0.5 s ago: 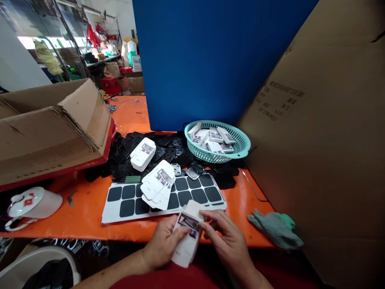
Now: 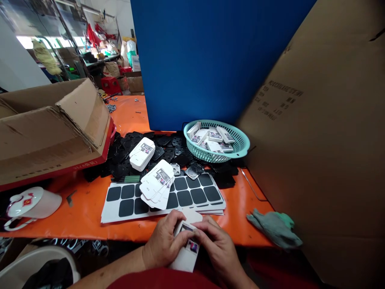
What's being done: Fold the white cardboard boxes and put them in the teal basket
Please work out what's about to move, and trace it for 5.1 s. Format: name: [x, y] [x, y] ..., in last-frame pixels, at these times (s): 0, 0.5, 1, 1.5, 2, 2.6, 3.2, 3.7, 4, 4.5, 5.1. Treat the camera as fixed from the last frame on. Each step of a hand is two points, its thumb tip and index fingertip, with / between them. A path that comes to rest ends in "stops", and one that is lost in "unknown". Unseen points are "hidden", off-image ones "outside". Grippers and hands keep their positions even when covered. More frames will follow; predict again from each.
white printed cardboard box: [186, 246] [181, 242] [186, 246] [183, 250] [181, 215] [214, 140] stops
white printed cardboard box: [159, 178] [159, 178] [159, 178] [159, 178] [159, 178] [158, 180] [161, 186] [166, 185] [178, 204] [187, 232] [185, 245]
left hand: [188, 231]/[187, 223] [180, 219]/[181, 209] [188, 221]/[185, 225] [188, 237]/[186, 236] [160, 188]/[159, 181] [150, 177]/[153, 169] [151, 179]/[155, 171] [152, 188]/[162, 179] [168, 204]/[175, 194] [187, 224]/[189, 227] [185, 226]/[182, 229]
right hand: [194, 228]/[190, 229] [193, 226]/[193, 215] [194, 226]/[196, 230] [192, 240]/[192, 240] [185, 207]/[186, 190] [211, 162]/[215, 157] [169, 181]/[172, 174] [171, 187]/[176, 186] [183, 203]/[181, 205] [197, 218]/[194, 217] [196, 231]/[196, 238]

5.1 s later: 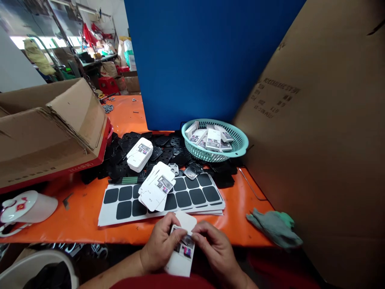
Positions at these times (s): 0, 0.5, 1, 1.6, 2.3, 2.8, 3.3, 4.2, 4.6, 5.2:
white printed cardboard box: [182, 248] [180, 252] [180, 251] [220, 134] [229, 138] stops
white printed cardboard box: [159, 182] [159, 182] [159, 182] [162, 189] [163, 182] [175, 197] [182, 222] [184, 244] [179, 251] [179, 251]
left hand: [183, 228]/[180, 231] [181, 226]/[179, 229] [183, 222]/[177, 227] [163, 198]/[153, 177] [161, 187]/[157, 171] [165, 197]/[168, 200] [174, 217]/[179, 214] [183, 235]/[183, 216] [181, 230]/[182, 222] [178, 225]/[178, 229]
right hand: [194, 232]/[194, 239] [191, 236]/[188, 235] [191, 232]/[190, 234] [218, 162]/[217, 158] [171, 195]/[172, 186] [181, 199]/[183, 186] [189, 226]/[187, 225] [198, 230]/[192, 225] [190, 236]/[188, 224] [187, 230]/[186, 232]

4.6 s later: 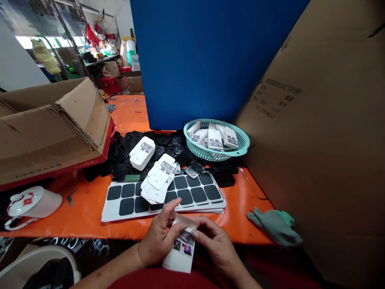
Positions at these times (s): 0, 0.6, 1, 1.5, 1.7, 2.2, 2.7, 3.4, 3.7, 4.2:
white printed cardboard box: [181, 246] [182, 246] [195, 197] [205, 140] stops
white printed cardboard box: [162, 172] [162, 172] [162, 172] [165, 169] [174, 184] [182, 220] [186, 229] [186, 242] [182, 243] [185, 245]
left hand: [183, 225]/[184, 219] [181, 221]/[180, 224] [165, 190]/[160, 177] [159, 175]/[159, 162] [164, 188]/[170, 179] [170, 213]/[181, 206] [191, 237]/[183, 223] [188, 232]/[186, 220] [183, 223]/[184, 220] [187, 219]/[185, 223]
right hand: [192, 232]/[190, 221] [189, 226]/[188, 228] [209, 186]/[208, 179] [183, 178]/[185, 170] [182, 183]/[186, 171] [195, 221]/[191, 219] [189, 224]/[189, 231] [197, 229]/[195, 229] [193, 224]/[190, 214] [192, 224]/[192, 229]

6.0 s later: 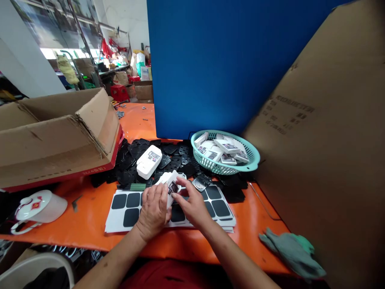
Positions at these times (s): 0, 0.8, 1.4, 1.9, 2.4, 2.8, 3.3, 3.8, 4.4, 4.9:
white printed cardboard box: [170, 189] [195, 241] [195, 270] [192, 270] [190, 274] [190, 270] [226, 146] stops
white printed cardboard box: hidden [164, 194] [164, 194] [164, 194] [164, 194] [164, 194] [168, 192] [173, 205] [189, 250] [195, 274]
left hand: [168, 202]/[167, 185] [198, 248]/[197, 239] [193, 250]/[190, 251] [192, 240]/[191, 244] [193, 247]/[188, 246] [183, 240]/[187, 236] [167, 201]/[163, 181] [173, 214]/[173, 197] [189, 233]/[189, 226] [199, 253]/[188, 249]
right hand: [175, 193]/[177, 179] [198, 238]/[199, 250] [204, 250]/[206, 254] [201, 248]/[199, 247] [197, 248]/[197, 252] [202, 248]/[200, 244] [188, 196]/[188, 186] [172, 214]/[176, 213] [201, 236]/[200, 224] [203, 256]/[201, 266]

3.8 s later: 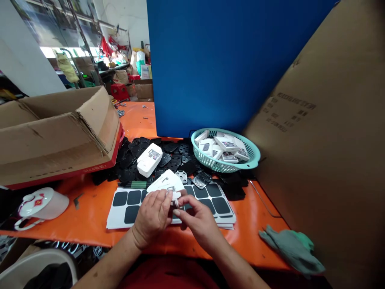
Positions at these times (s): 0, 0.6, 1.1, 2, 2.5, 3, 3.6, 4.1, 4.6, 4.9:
white printed cardboard box: [173, 201] [189, 244] [194, 267] [189, 268] [186, 280] [183, 274] [181, 273] [183, 267] [211, 133] [211, 133]
left hand: [173, 210]/[173, 194] [189, 229]/[189, 221] [198, 248]/[188, 244] [187, 241]/[185, 240] [181, 260]/[183, 259] [181, 249]/[181, 251] [180, 256]/[179, 253] [173, 247]/[179, 239] [167, 204]/[167, 183] [166, 200]/[170, 185]
right hand: [172, 210]/[176, 209] [201, 231]/[200, 220] [203, 251]/[200, 260] [195, 246]/[194, 245] [201, 271]/[190, 260] [192, 254]/[183, 255] [190, 255]/[181, 256] [190, 245]/[187, 247] [192, 194]/[190, 188] [178, 194]/[179, 183]

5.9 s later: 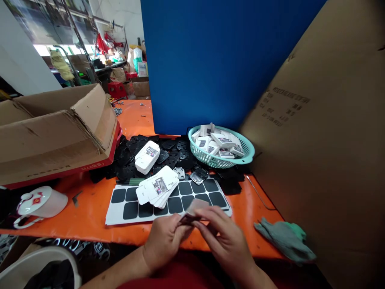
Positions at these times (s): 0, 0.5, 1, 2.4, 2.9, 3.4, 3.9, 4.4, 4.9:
white printed cardboard box: [189, 215] [191, 248] [191, 259] [191, 257] [196, 222] [204, 143] stops
white printed cardboard box: [153, 188] [153, 188] [153, 188] [153, 188] [153, 188] [164, 186] [177, 206] [186, 218] [185, 239]
left hand: [187, 225]/[188, 231] [190, 237]/[190, 220] [188, 238]/[191, 229] [189, 244]/[190, 234] [174, 210]/[171, 191] [162, 194]/[159, 177] [172, 214]/[173, 198] [177, 227]/[183, 210] [185, 229]/[188, 223]
right hand: [197, 223]/[193, 218] [201, 237]/[199, 228] [199, 238]/[198, 231] [205, 241]/[199, 239] [209, 204]/[206, 201] [179, 195]/[178, 185] [183, 214]/[185, 202] [189, 229]/[186, 225] [199, 226]/[195, 217]

